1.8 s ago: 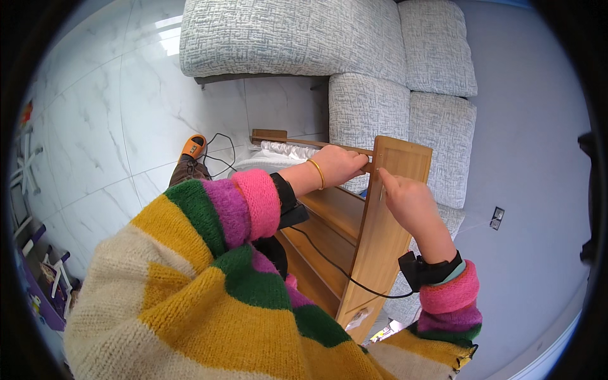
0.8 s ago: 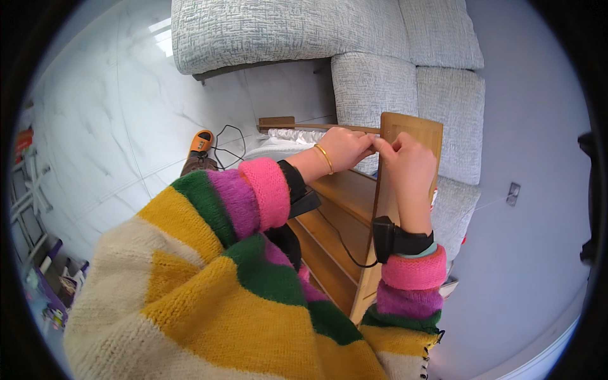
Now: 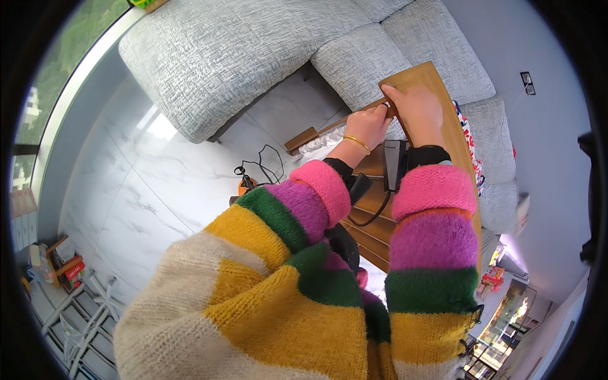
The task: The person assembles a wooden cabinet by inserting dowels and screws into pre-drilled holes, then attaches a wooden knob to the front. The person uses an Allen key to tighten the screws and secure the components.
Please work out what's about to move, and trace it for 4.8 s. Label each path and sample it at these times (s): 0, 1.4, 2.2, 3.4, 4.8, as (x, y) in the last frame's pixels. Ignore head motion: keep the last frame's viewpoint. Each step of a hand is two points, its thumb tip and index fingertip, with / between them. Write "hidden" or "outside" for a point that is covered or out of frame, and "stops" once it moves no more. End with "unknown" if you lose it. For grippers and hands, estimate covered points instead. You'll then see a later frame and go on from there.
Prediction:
silver Allen key: hidden (457, 261) (452, 253) hidden (455, 140)
left hand: (390, 118)/(381, 116) (313, 109)/(314, 98) (457, 229)/(460, 226) (402, 53)/(398, 60) (422, 85)/(420, 94)
right hand: (380, 91)/(405, 100) (457, 262)/(454, 262) (450, 251)/(452, 248) (481, 187)/(480, 183) (449, 141)/(445, 136)

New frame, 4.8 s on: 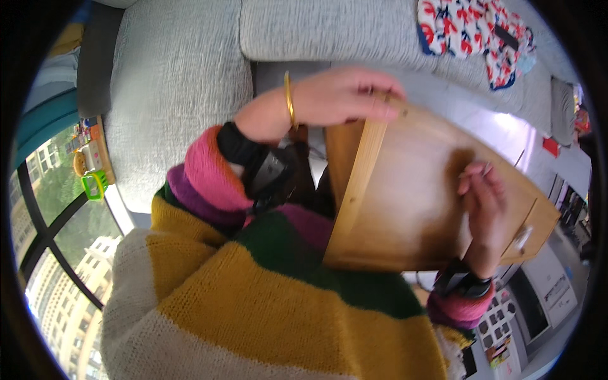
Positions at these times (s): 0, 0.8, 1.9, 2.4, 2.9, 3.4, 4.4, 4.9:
silver Allen key: (487, 169) (481, 168) (485, 162) (487, 166) (454, 189) (387, 251) (398, 249) (441, 118)
brass screw: hidden (461, 171) (463, 166) (466, 169) (420, 214) (374, 251) (403, 177) (417, 123)
left hand: (391, 116)/(399, 107) (388, 79)/(410, 97) (394, 91)/(398, 92) (392, 86)/(399, 90) (388, 74)/(400, 76) (385, 69)/(398, 73) (399, 85)/(402, 84) (385, 107)/(406, 103)
right hand: (477, 174)/(469, 169) (472, 170)/(465, 165) (477, 167)/(467, 160) (479, 167)/(471, 162) (449, 193)/(442, 189) (377, 253)/(383, 251) (384, 247)/(388, 247) (426, 123)/(431, 132)

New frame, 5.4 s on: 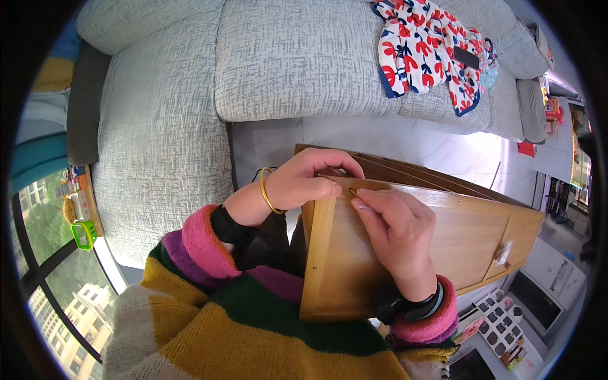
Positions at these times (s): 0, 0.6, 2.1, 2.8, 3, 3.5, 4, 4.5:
silver Allen key: hidden hidden (412, 178) (416, 173) (372, 186) (369, 182) (355, 193) (386, 198)
brass screw: (353, 191) (372, 200) (391, 188) (392, 184) hidden hidden hidden (370, 188)
left hand: (335, 190)/(359, 179) (331, 197)/(346, 182) (335, 195)/(355, 184) (335, 189)/(338, 195) (338, 184)/(344, 190) (340, 181)/(345, 185) (340, 178)/(347, 184) (338, 184)/(342, 189)
right hand: (361, 202)/(367, 193) (377, 206)/(387, 202) (397, 182)/(406, 183) (398, 178)/(407, 178) (369, 188)/(378, 185) (363, 179)/(373, 180) (362, 185)/(370, 187) (381, 193)/(388, 192)

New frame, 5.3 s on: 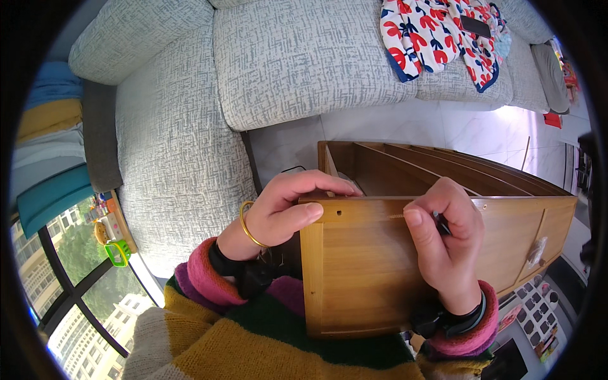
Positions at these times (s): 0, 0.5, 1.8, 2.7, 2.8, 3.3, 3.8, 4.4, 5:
silver Allen key: (439, 220) (442, 218) (435, 218) (386, 227) (381, 228) (354, 231) (374, 204) (422, 207) (376, 202)
brass screw: (396, 217) (400, 217) (395, 210) (378, 228) (353, 226) hidden hidden (368, 190) (368, 190)
left hand: (322, 206)/(351, 195) (325, 208)/(352, 193) (324, 205)/(347, 195) (320, 203)/(346, 195) (322, 203)/(346, 193) (332, 200)/(353, 192) (337, 193)/(355, 188) (344, 179)/(360, 180) (347, 175)/(362, 174)
right hand: (401, 212)/(417, 214) (403, 211)/(417, 214) (397, 207)/(411, 211) (386, 229)/(401, 237) (362, 227)/(377, 229) (353, 215)/(365, 221) (350, 211)/(372, 194) (421, 233)/(420, 216) (391, 208)/(395, 201)

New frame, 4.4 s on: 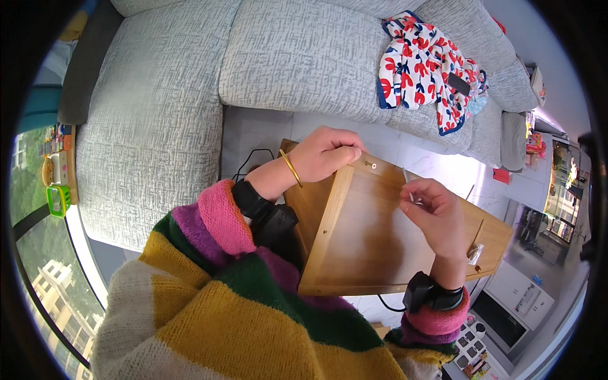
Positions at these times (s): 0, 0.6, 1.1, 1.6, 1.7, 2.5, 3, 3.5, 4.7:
silver Allen key: (408, 182) (385, 168) (380, 165) (379, 165) (379, 165) (376, 166) (381, 164) (379, 166) (372, 144)
right hand: (405, 200)/(404, 189) (395, 173)/(398, 168) (393, 167)/(395, 166) (391, 172)/(393, 167) (391, 172)/(391, 166) (395, 185)/(387, 169) (398, 175)/(392, 165) (392, 173)/(391, 166) (377, 164)/(381, 150)

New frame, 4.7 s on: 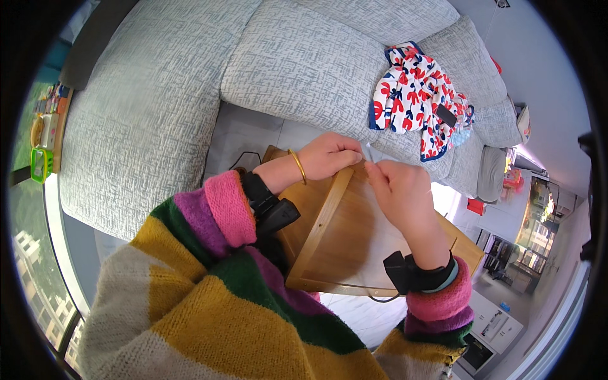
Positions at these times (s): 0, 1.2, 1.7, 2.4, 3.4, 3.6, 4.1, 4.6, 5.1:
silver Allen key: (369, 154) hidden (384, 172) (378, 160) (373, 184) (373, 182) (377, 170) (380, 159) (375, 164)
right hand: (371, 172)/(375, 161) (348, 195)/(357, 192) (393, 181)/(399, 181) (383, 148)/(392, 152) (371, 191)/(378, 180) (377, 206)/(377, 186) (355, 183)/(368, 165) (381, 147)/(387, 137) (375, 173)/(384, 164)

